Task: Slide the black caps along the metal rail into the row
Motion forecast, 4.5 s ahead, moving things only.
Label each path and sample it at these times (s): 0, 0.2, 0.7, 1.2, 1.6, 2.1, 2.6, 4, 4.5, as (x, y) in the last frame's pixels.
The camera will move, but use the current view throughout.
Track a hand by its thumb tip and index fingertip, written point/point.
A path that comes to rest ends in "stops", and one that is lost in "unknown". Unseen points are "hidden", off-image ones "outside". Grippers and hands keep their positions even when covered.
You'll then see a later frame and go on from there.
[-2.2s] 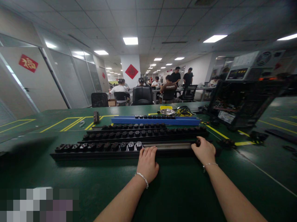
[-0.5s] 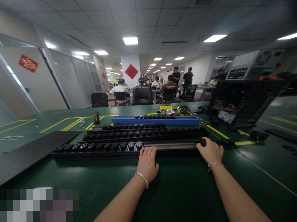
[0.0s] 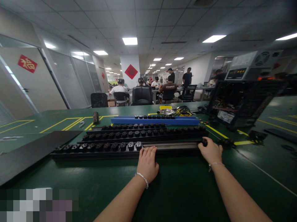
black socket cap: (205, 142) (205, 142) (206, 143) (207, 143) (208, 143) (210, 142) (213, 142) (223, 143) (224, 142)
right hand: (201, 143)/(202, 139) (200, 143)/(203, 139) (202, 143)/(205, 139) (202, 143)/(206, 139) (203, 142)/(207, 139) (206, 143)/(208, 139) (208, 143)/(211, 139) (216, 142)/(221, 141) unknown

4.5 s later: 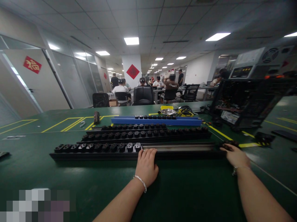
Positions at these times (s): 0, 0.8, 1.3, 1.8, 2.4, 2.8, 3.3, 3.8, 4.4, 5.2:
black socket cap: (137, 147) (137, 147) (138, 146) (141, 146) (142, 146) (143, 146) (144, 146) (145, 146) stops
left hand: (154, 164)/(158, 150) (153, 163)/(158, 150) (147, 158)/(144, 146) (148, 160)/(146, 147) (149, 161)/(147, 147) (148, 162)/(147, 147) (149, 162)/(148, 147) (149, 162)/(150, 147) stops

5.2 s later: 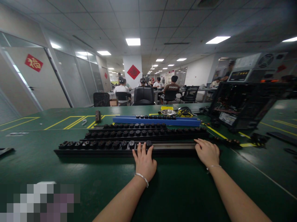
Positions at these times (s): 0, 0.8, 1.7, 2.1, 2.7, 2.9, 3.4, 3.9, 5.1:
black socket cap: (148, 144) (150, 144) (152, 144) (154, 144) (155, 144) (155, 144) (157, 144) (158, 144) (161, 144)
right hand: (198, 144)/(194, 141) (198, 144)/(194, 141) (198, 144)/(194, 141) (198, 145)/(194, 141) (188, 144)/(184, 140) (175, 145)/(171, 141) (156, 147)/(157, 142) (156, 146)/(157, 142) (159, 146)/(160, 142)

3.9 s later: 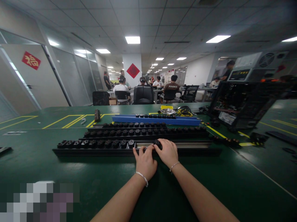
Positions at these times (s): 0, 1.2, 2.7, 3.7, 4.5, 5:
black socket cap: (158, 144) (161, 144) (164, 143) (166, 143) (168, 143) (170, 143)
right hand: (156, 145)/(157, 141) (159, 145)/(160, 141) (162, 144)/(164, 141) (164, 144)/(166, 139) (166, 144)/(167, 139) (168, 144)/(169, 138)

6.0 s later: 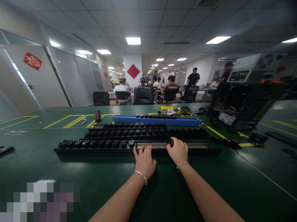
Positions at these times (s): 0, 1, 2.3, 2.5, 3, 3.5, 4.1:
black socket cap: (171, 142) (173, 143) (176, 142) (176, 142) (177, 142) stops
right hand: (171, 144)/(170, 139) (172, 144)/(172, 139) (175, 144)/(176, 137) (174, 144)/(175, 137) (176, 144)/(176, 138) stops

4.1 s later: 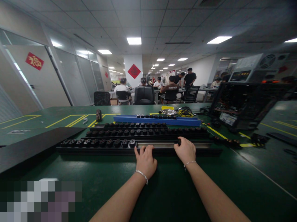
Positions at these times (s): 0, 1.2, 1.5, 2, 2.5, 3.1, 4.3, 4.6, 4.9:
black socket cap: (179, 142) (182, 142) (182, 142) (184, 142) (184, 142) (184, 142) (187, 142) stops
right hand: (178, 144)/(178, 138) (181, 144)/(181, 138) (181, 144)/(181, 138) (182, 144)/(183, 137) (183, 144)/(183, 137) (183, 144)/(183, 138) (186, 144)/(186, 138) stops

